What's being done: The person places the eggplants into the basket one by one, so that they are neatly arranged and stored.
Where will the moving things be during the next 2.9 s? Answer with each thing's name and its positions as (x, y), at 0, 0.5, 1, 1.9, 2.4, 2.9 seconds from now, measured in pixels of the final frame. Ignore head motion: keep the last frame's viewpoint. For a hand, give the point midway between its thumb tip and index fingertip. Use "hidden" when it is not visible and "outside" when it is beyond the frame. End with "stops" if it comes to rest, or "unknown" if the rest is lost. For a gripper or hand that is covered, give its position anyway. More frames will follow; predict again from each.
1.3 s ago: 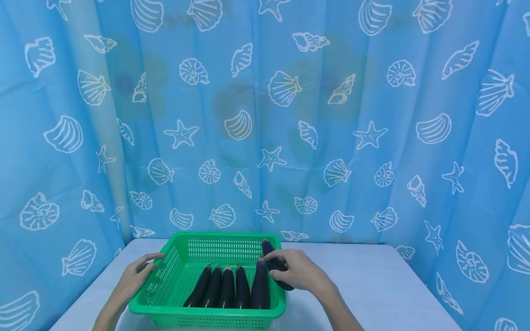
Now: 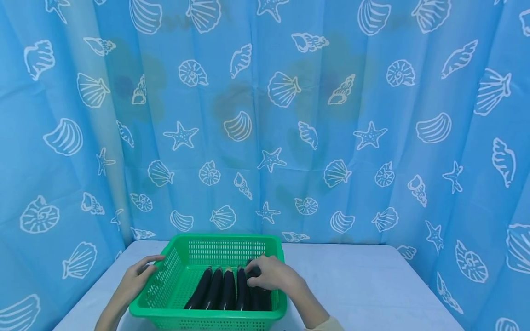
dark purple eggplant: (254, 286) (254, 288) (253, 289) (243, 290) stops
dark purple eggplant: (200, 290) (200, 290) (200, 290) (179, 288) stops
dark purple eggplant: (214, 291) (214, 291) (214, 291) (197, 289) stops
dark purple eggplant: (228, 291) (228, 291) (228, 291) (213, 290) stops
dark purple eggplant: (243, 291) (243, 291) (243, 291) (227, 290) stops
right hand: (251, 274) (250, 278) (251, 281) (244, 291) (243, 290) (249, 277)

